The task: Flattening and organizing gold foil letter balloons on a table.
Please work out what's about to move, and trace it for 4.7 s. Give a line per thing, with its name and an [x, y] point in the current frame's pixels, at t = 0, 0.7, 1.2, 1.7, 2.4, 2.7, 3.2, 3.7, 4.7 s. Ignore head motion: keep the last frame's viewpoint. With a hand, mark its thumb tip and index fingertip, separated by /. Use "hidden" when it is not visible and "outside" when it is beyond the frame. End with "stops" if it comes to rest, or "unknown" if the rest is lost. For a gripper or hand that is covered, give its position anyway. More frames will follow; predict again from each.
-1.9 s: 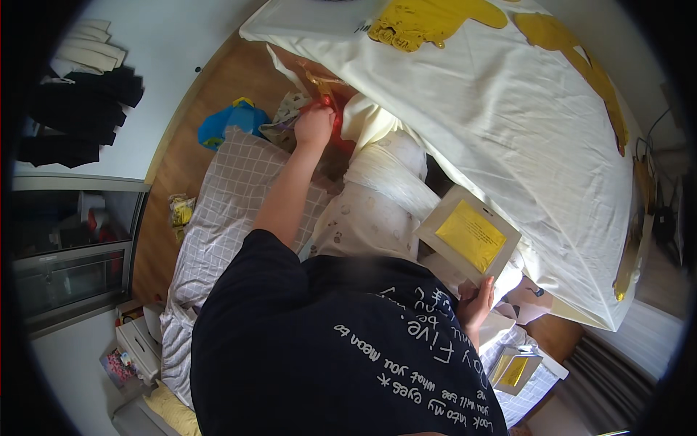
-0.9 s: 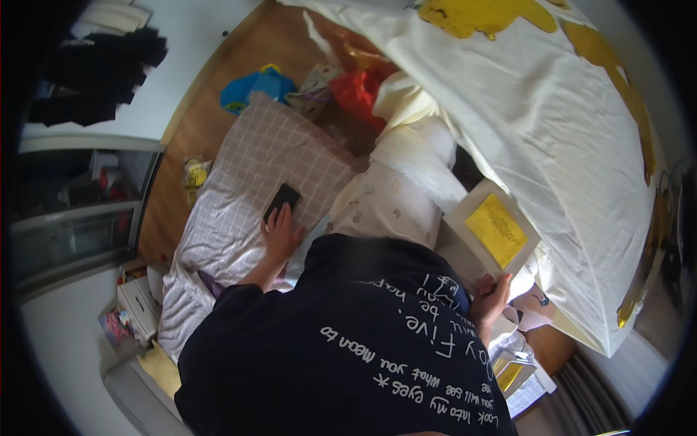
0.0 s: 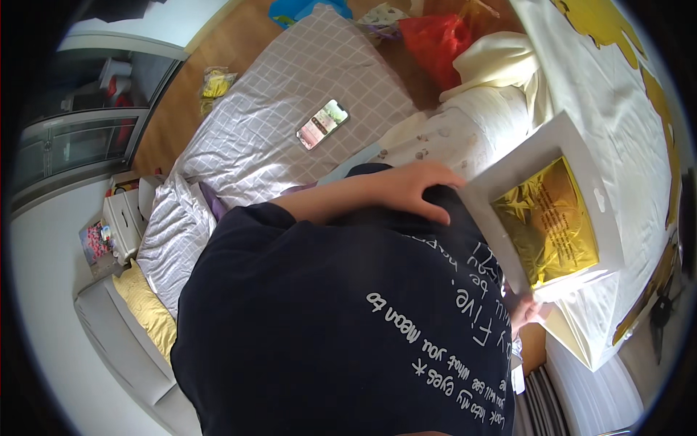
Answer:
gold balloon packet with gray border: [543, 216] [496, 287] [488, 287] [495, 285] [546, 296] [541, 372] [495, 392] [490, 360] [532, 345]
left hand: [448, 218]/[461, 190] [469, 267]/[493, 257] [458, 269]/[492, 262] [463, 266]/[488, 262] [503, 238]/[514, 248] [483, 250]/[485, 250] [485, 239]/[489, 237] [487, 236]/[497, 241] [607, 272]/[610, 251]
right hand: [524, 286]/[527, 274] [509, 296]/[565, 304] [517, 307]/[532, 304] [503, 297]/[511, 286] [557, 329]/[563, 321] [543, 386]/[545, 385] [492, 401]/[491, 403] [488, 368]/[503, 375] [575, 342]/[584, 327]

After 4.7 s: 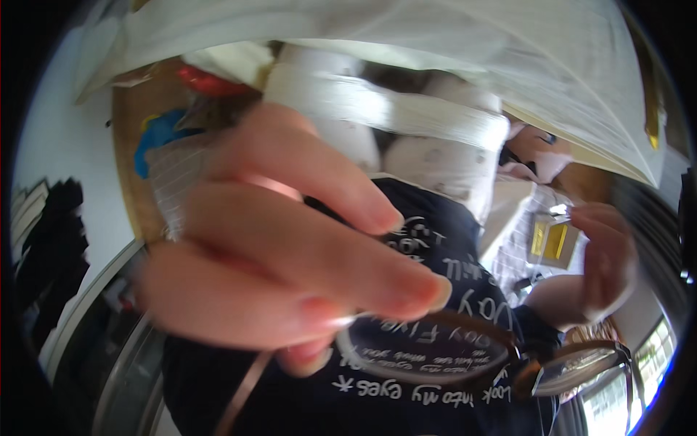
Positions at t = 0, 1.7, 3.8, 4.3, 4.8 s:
dark-framed eyeglasses: [521, 365] [264, 122] [271, 114] [269, 109] [296, 126]
left hand: [292, 384]/[274, 340] [223, 165]/[213, 167] [244, 137]/[234, 136] [239, 134]/[230, 134] [221, 148]/[220, 145]
right hand: [579, 248]/[577, 225] [626, 367]/[627, 364] unknown

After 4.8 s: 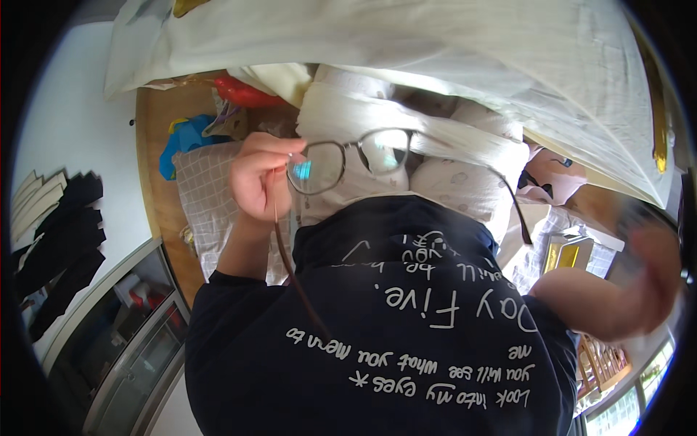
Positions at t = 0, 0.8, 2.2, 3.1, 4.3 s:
dark-framed eyeglasses: [352, 146] [490, 301] hidden hidden hidden
left hand: [279, 157]/[280, 155] [312, 324]/[324, 295] [312, 344]/[345, 267] [365, 148]/[360, 128] unknown
right hand: [633, 220]/[634, 193] [578, 343]/[611, 294] [550, 214]/[576, 172] [461, 156]/[462, 143] unknown

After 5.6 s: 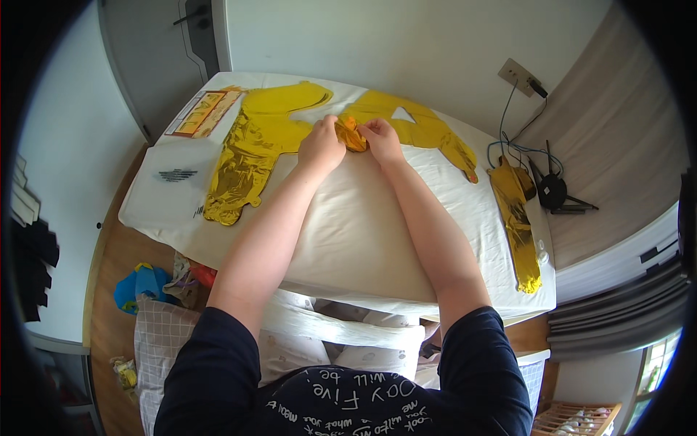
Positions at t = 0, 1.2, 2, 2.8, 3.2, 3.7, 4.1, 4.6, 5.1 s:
gold foil letter A balloon: [399, 126] [399, 124] [408, 122] [638, 187] [548, 164] [396, 194] [378, 190] [414, 206] [410, 221]
left hand: [336, 139]/[332, 119] [357, 151]/[343, 127] [370, 159]/[360, 139] [366, 159]/[356, 135] [391, 143]/[384, 133] [400, 147]/[404, 160] [375, 141]/[377, 135] [374, 134]/[388, 145] [399, 174]/[393, 141]
right hand: [359, 126]/[361, 129] [393, 117]/[386, 119] [481, 137]/[474, 129] [644, 199]/[644, 193] [450, 166]/[441, 161] [351, 251]/[351, 242] [436, 219]/[452, 178] [500, 206]/[501, 196] [455, 271]/[467, 264]

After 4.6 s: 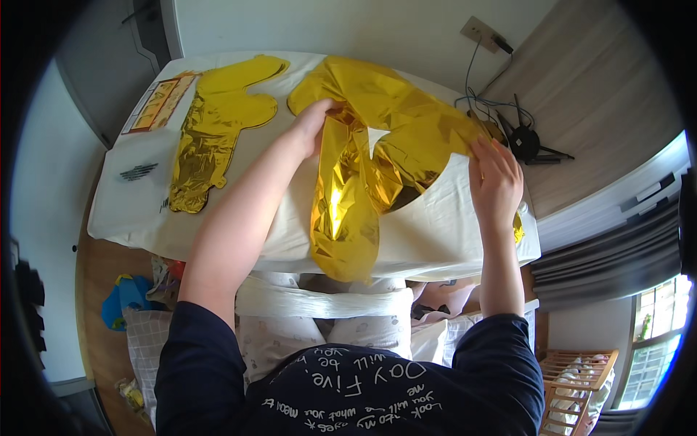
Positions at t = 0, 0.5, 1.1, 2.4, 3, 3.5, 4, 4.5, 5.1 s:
gold foil letter A balloon: [387, 163] [384, 179] [426, 175] stops
gold foil letter F balloon: [216, 120] [216, 120] [216, 120] [218, 118] [428, 35] [367, 153] [360, 154] [358, 157] [375, 164]
left hand: [337, 94]/[352, 105] [367, 133]/[358, 99] [295, 134]/[283, 102] [207, 201]/[202, 184] [207, 204]/[203, 185] [320, 225]/[321, 187] [319, 230]/[320, 190] [316, 231]/[318, 189] [313, 228]/[318, 191]
right hand: [478, 156]/[478, 146] [438, 227]/[449, 218] [438, 221]/[448, 199] [267, 85]/[261, 90] [510, 46]/[503, 43] [411, 236]/[404, 220] [379, 204]/[388, 172] [367, 209]/[378, 174] [496, 219]/[500, 212]

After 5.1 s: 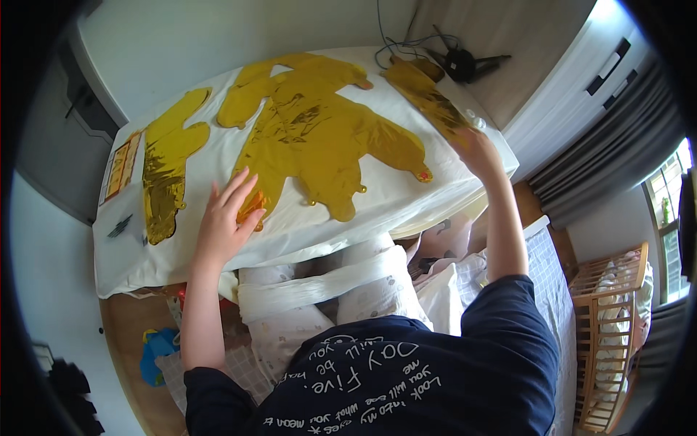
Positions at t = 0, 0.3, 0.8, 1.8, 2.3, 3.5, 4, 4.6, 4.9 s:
gold foil letter L balloon: [427, 98] [432, 101] [435, 104] [440, 106] [436, 104] [443, 101] [437, 82] [457, 142] [441, 130]
left hand: [263, 213]/[256, 180] [383, 219]/[390, 191] [461, 177]/[456, 158] [463, 177]/[459, 155] [462, 175]/[456, 144] [467, 153]/[452, 140] [438, 94]/[426, 84] [442, 81]/[429, 95] [416, 102]/[410, 101]
right hand: [448, 144]/[452, 136] [466, 161]/[466, 154] [467, 151]/[466, 147] [466, 160]/[461, 152] [467, 146]/[466, 142] [479, 99]/[479, 96] [498, 115]/[499, 110] [476, 204]/[479, 197] [469, 200]/[471, 192]

